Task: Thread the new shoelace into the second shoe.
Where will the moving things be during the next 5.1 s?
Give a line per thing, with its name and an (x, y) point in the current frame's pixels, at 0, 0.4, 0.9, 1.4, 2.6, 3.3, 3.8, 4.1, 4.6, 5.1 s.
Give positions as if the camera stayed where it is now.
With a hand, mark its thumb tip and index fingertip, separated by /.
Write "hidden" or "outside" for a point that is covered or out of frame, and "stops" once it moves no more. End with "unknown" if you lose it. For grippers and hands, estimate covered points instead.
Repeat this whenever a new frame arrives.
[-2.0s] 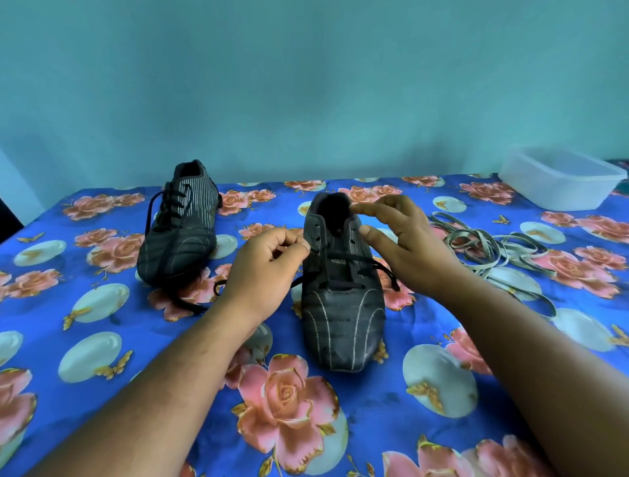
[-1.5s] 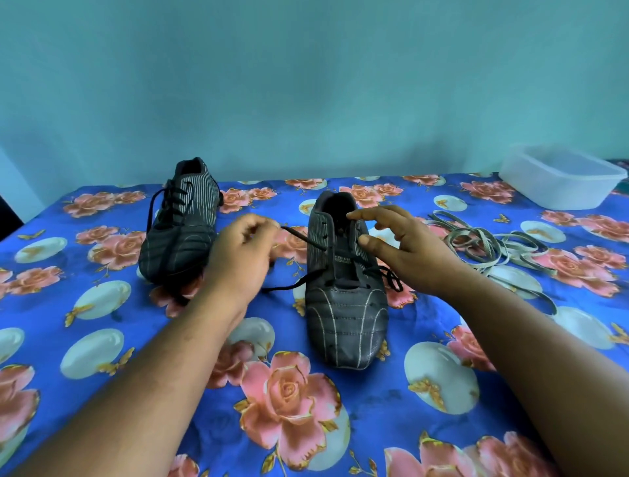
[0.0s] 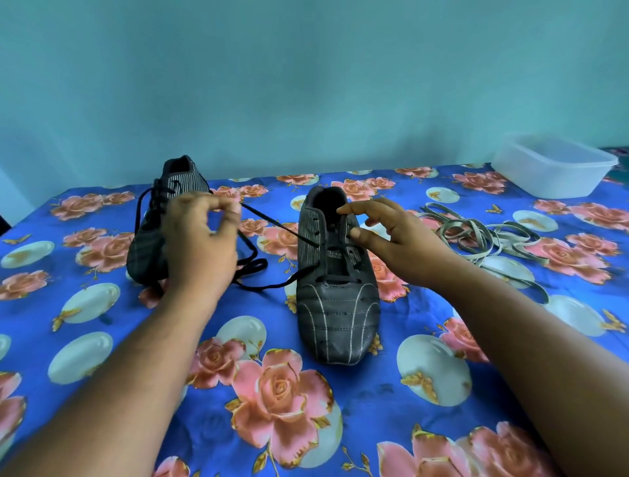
black shoelace: (295, 236) (334, 255) (318, 263) (325, 262) (323, 256) (327, 257) (309, 256) (315, 259) (311, 265) (318, 250)
left hand: (234, 200)/(235, 209) (312, 248)/(307, 247) (293, 235)/(292, 243) (321, 244)/(315, 233) (311, 232)/(318, 247) (296, 228)/(298, 244) (295, 231)/(280, 249) (310, 270)/(295, 278) (313, 263)/(305, 274) (322, 268)/(326, 256)
right hand: (353, 231)/(340, 212) (351, 233)/(339, 211) (346, 234)/(339, 215) (329, 248)/(327, 244) (322, 240)/(321, 248) (346, 264)/(359, 253) (345, 241)/(360, 245) (324, 260)/(323, 250) (313, 265)/(312, 262) (325, 237)/(326, 241)

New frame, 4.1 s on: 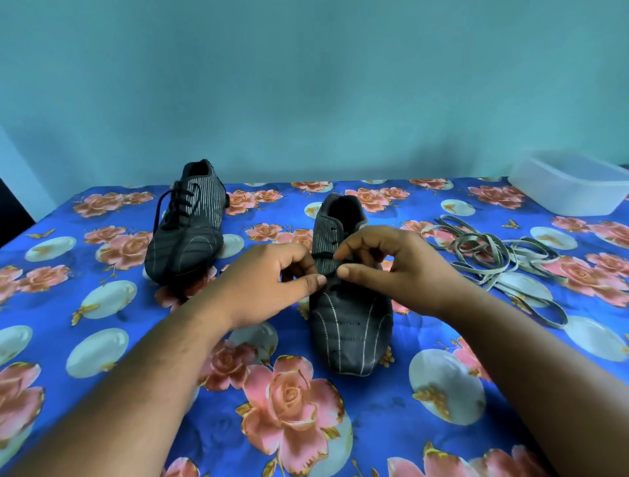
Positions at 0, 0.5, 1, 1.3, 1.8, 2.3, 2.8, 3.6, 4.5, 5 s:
black shoelace: (330, 268) (326, 273) (333, 259) (354, 242) (376, 250) (363, 287) (367, 248) (366, 261) (350, 270) (359, 260)
left hand: (325, 278)/(309, 285) (328, 271)/(319, 282) (337, 277)/(341, 265) (336, 268)/(338, 269) (339, 267)/(334, 269) (345, 265)/(342, 272) (339, 264)/(338, 270) (340, 262)/(338, 268) (340, 263)/(338, 268) (346, 263)/(343, 267)
right hand: (339, 269)/(338, 259) (328, 274)/(327, 270) (341, 246)/(342, 250) (377, 218)/(375, 222) (426, 216)/(426, 228) (348, 263)/(355, 248) (391, 230)/(388, 234) (376, 244)/(374, 244) (352, 260)/(349, 258) (368, 246)/(374, 253)

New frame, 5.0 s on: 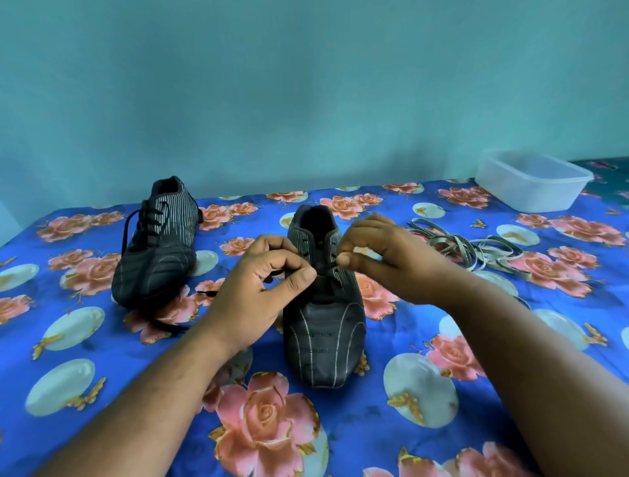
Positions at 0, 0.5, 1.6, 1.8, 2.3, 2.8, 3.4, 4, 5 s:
black shoelace: (329, 270) (358, 254) (319, 235) (310, 229) (324, 263) (327, 263) (333, 265) (337, 263) (344, 263)
left hand: (315, 274)/(313, 278) (312, 280)/(309, 289) (281, 241)/(281, 249) (253, 232)/(256, 237) (320, 259)/(328, 257) (328, 254)/(331, 254) (328, 262)/(326, 260) (320, 272)/(322, 268) (319, 283)/(303, 232)
right hand: (337, 256)/(344, 262) (414, 224)/(415, 225) (352, 226)/(355, 233) (370, 216)/(375, 231) (331, 260)/(340, 264) (332, 254)/(342, 255) (343, 247)/(317, 236) (348, 253)/(338, 238) (392, 222)/(390, 226)

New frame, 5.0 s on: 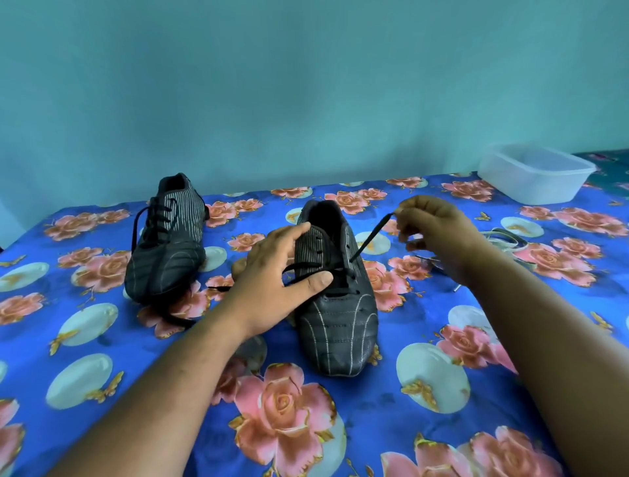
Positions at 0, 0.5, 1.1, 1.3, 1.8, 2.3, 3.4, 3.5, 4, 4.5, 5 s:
black shoelace: (354, 256) (341, 269) (348, 264) (344, 269) (350, 262) (341, 267) (344, 267) stops
left hand: (332, 275)/(313, 226) (322, 294)/(305, 231) (320, 297)/(311, 240) (321, 296)/(315, 252) (320, 296)/(314, 253) (321, 274)/(320, 265) (319, 272)/(321, 261) (320, 275)/(321, 262) (327, 268)/(331, 260) (333, 254)/(337, 257) (345, 259)/(337, 281)
right hand: (400, 215)/(399, 219) (358, 265)/(360, 257) (389, 225)/(388, 211) (361, 265)/(360, 256) (375, 246)/(378, 245) (362, 263)/(358, 249) (363, 254)/(364, 252) (363, 254)/(362, 253) (363, 258)/(360, 246) (359, 262)/(359, 258) (358, 265)/(360, 263)

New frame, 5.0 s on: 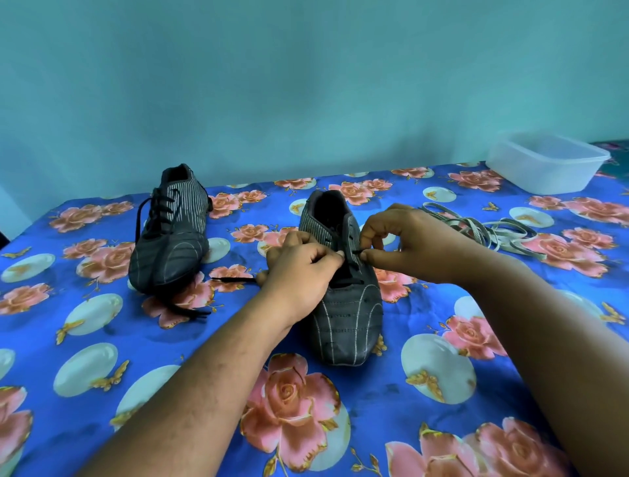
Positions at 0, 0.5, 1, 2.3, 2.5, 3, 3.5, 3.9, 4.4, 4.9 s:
black shoelace: (351, 260) (350, 261) (351, 261) (338, 260) (338, 260) (339, 259) (347, 255) (358, 249) stops
left hand: (349, 249)/(341, 271) (348, 256)/(354, 250) (348, 250)/(352, 253) (288, 241)/(292, 254) (292, 240)/(291, 252) (295, 249)/(298, 260) (297, 245)/(295, 240) (327, 244)/(305, 226) (344, 246)/(311, 219) (335, 244)/(309, 222)
right hand: (363, 256)/(365, 253) (347, 240)/(366, 264) (359, 254)/(370, 265) (365, 243)/(366, 246) (365, 242)/(366, 246) (369, 243)/(374, 246) (390, 208)/(389, 215) (431, 225)/(419, 221) (407, 227)/(411, 232) (411, 225)/(412, 229)

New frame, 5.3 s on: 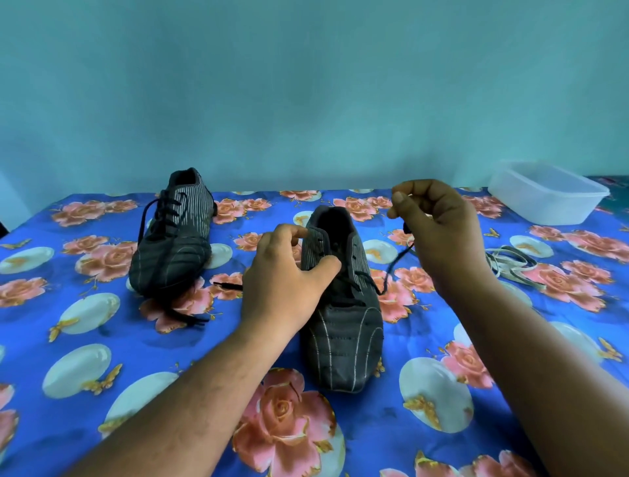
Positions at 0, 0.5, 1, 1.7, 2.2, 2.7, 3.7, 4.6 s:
black shoelace: (378, 285) (372, 287) (350, 272) (336, 274) (328, 273) (326, 273) (341, 275) (343, 275)
left hand: (333, 256)/(308, 236) (335, 260)/(307, 244) (337, 262)/(307, 244) (333, 257)/(316, 242) (318, 260)/(323, 250) (315, 257)/(317, 256) (309, 247)/(308, 249) (317, 268)/(316, 260)
right hand: (399, 196)/(396, 196) (358, 234)/(362, 230) (345, 249)/(337, 239) (331, 258)/(328, 255) (326, 256)/(325, 252) (327, 255)/(324, 254) (354, 244)/(347, 239) (355, 241)/(344, 238)

